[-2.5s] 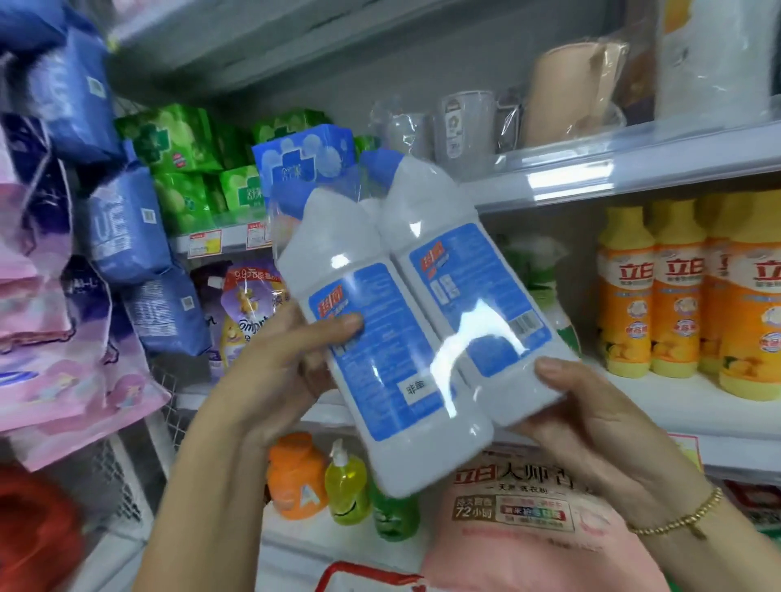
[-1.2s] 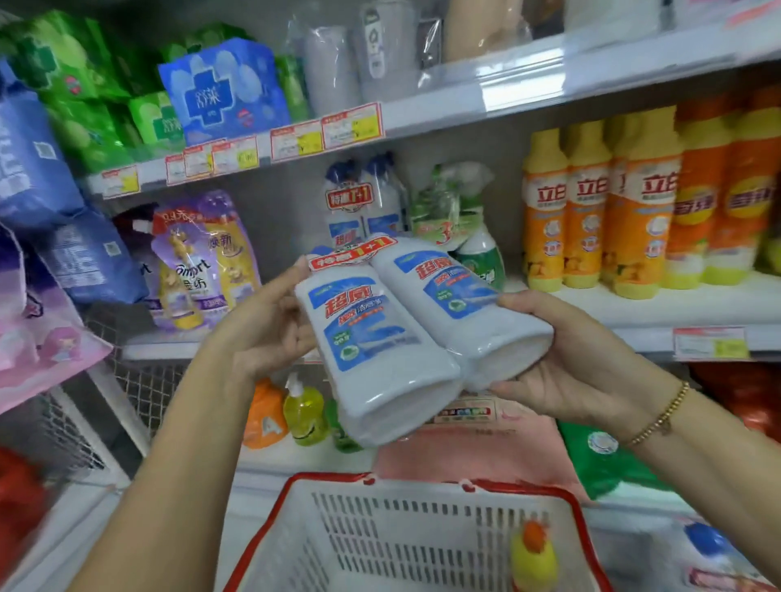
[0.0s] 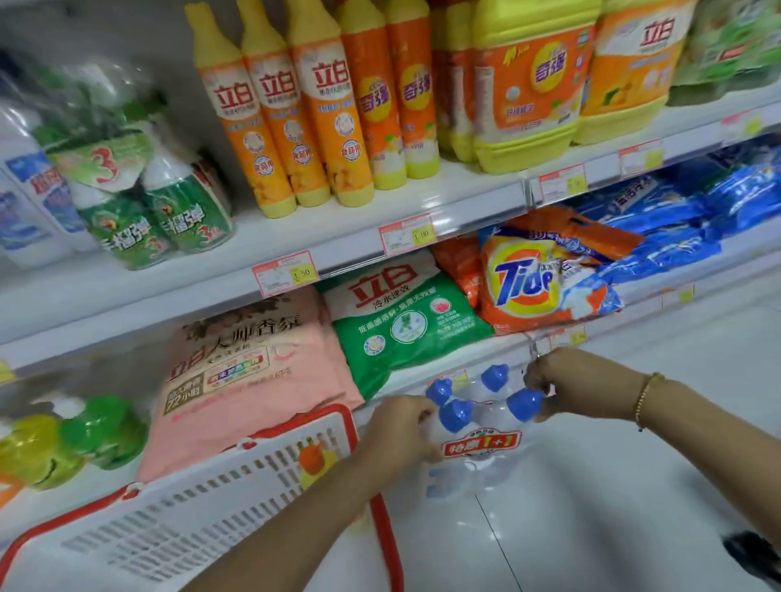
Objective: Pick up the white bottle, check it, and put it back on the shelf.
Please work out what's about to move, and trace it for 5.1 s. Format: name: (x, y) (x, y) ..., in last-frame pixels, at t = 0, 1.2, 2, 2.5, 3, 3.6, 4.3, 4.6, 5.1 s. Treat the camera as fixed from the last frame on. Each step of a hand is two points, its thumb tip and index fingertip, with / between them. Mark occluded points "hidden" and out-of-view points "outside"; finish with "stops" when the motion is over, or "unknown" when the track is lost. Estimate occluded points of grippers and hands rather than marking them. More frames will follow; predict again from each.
left hand: (443, 454)/(443, 428) outside outside outside outside outside outside unknown
right hand: (529, 412)/(533, 396) (81, 274)/(116, 272) (81, 268)/(114, 271) (18, 278)/(39, 195) outside outside outside outside outside

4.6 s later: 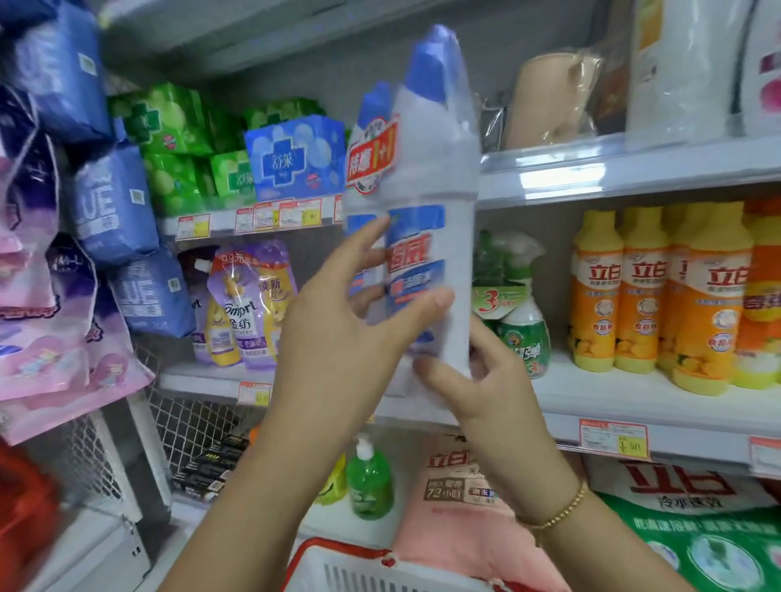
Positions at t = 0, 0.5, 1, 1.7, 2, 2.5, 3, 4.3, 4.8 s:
twin pack of white bottles with blue caps: (412, 226) (384, 379) (531, 450) outside outside outside hidden hidden hidden
twin pack of white bottles with blue caps: (413, 250) (413, 250) (413, 250) (413, 250) (413, 250) (413, 250) (413, 250) (401, 291) (318, 273)
left hand: (452, 289)/(385, 196) (298, 308)/(317, 327) (479, 355)/(487, 363) outside outside outside (473, 349)/(466, 367) (388, 323)/(376, 307) (330, 334)/(309, 304)
right hand: (414, 362)/(412, 300) (468, 379)/(417, 377) (667, 556)/(619, 547) outside outside outside (527, 388)/(533, 373) (433, 370)/(442, 373) (412, 351)/(429, 323)

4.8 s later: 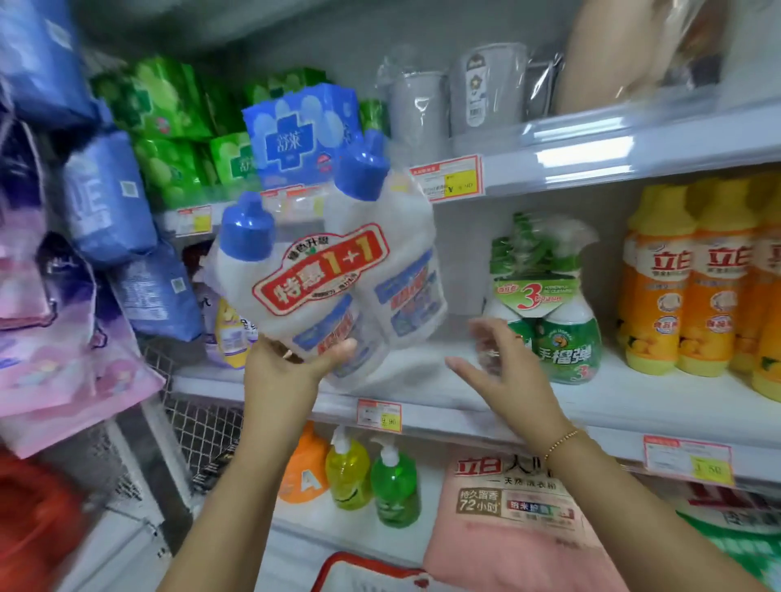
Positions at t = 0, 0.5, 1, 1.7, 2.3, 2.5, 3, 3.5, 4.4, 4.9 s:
twin pack of white bottles with blue caps: (336, 275) (404, 318) (358, 291) (380, 312) (354, 258) (427, 199) (439, 284) (451, 275) (385, 314) (393, 294)
left hand: (352, 345)/(326, 309) (418, 357)/(406, 329) (379, 300)/(373, 274) (334, 385)/(351, 326) (422, 341)/(373, 285) (454, 342)/(378, 226) (389, 400)/(395, 375) (368, 414)/(399, 324) (390, 374)/(375, 343) (384, 321)/(367, 301)
right hand: (446, 359)/(464, 325) (545, 333)/(519, 307) (426, 423)/(435, 314) (523, 397)/(456, 339) (386, 426)/(442, 304) (424, 421)/(433, 305) (485, 436)/(454, 373) (541, 217)/(453, 263) (431, 352)/(444, 312) (421, 320)/(438, 305)

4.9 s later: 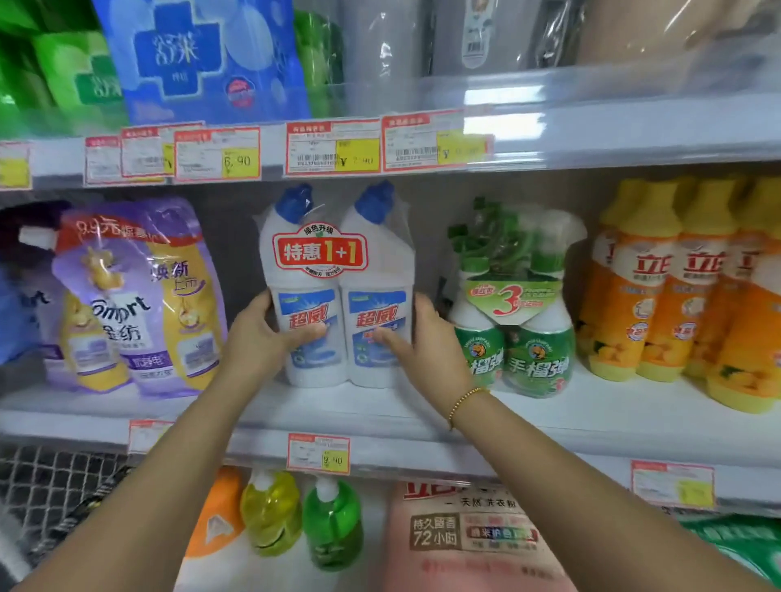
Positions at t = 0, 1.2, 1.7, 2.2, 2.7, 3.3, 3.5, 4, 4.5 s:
twin pack of white bottles with blue caps: hidden hidden hidden outside outside hidden outside (401, 330) (354, 276)
twin pack of white bottles with blue caps: (339, 293) (376, 248) (382, 249) (413, 248) stops
left hand: (326, 327)/(301, 301) (367, 282)/(348, 258) (364, 274)/(348, 273) outside outside outside outside/(723, 433) (365, 378)/(341, 345) (342, 309)/(328, 292)
right hand: (375, 328)/(395, 307) (413, 393)/(429, 409) (418, 391)/(436, 402) outside outside outside outside (462, 378)/(471, 349) (478, 393)/(490, 412)

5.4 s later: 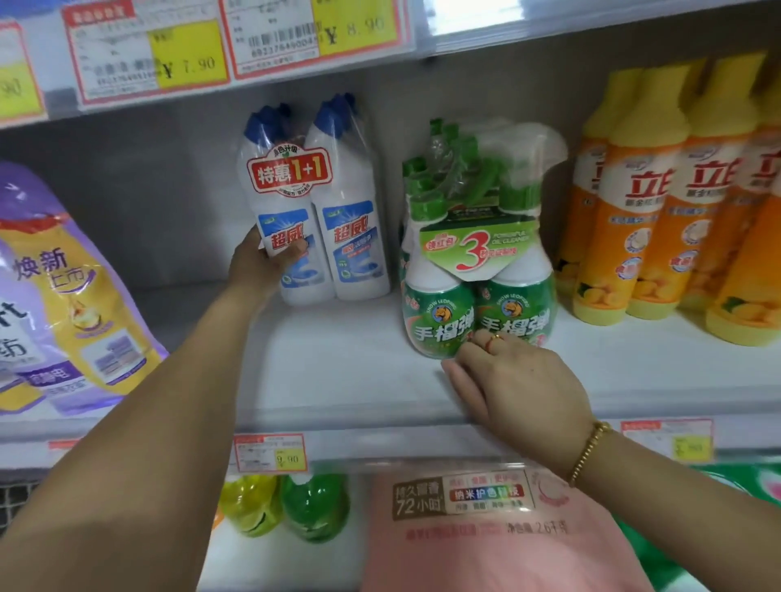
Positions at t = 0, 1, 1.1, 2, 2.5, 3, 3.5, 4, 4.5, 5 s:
twin pack of white bottles with blue caps: hidden outside outside outside (259, 315) (290, 252) (305, 228) (335, 250) stops
twin pack of white bottles with blue caps: (315, 207) (310, 225) (310, 225) (310, 225) (310, 225) (310, 225) hidden hidden hidden hidden
left hand: (309, 242)/(294, 230) outside outside (635, 486)/(556, 392) (244, 395)/(180, 378) (292, 308)/(264, 290) (299, 280)/(285, 253) (456, 287)/(435, 333) outside outside
right hand: (449, 360)/(470, 377) outside outside unknown

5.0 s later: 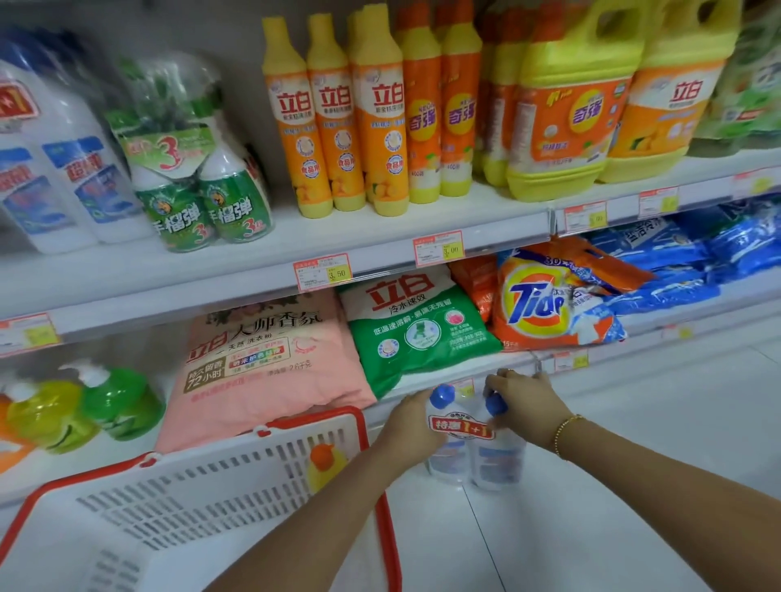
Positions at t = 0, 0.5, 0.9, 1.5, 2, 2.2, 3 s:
twin pack of white bottles with blue caps: (473, 437) (420, 293) (145, 146) outside outside (16, 175) (44, 163)
left hand: (447, 435)/(437, 393) (395, 332)/(374, 295) (157, 228)/(89, 181) outside outside (8, 222)/outside (29, 207)/(13, 203)
right hand: (488, 418)/(484, 391) (386, 236)/(405, 197) outside (192, 250)/(222, 254) (196, 242)/(228, 254) stops

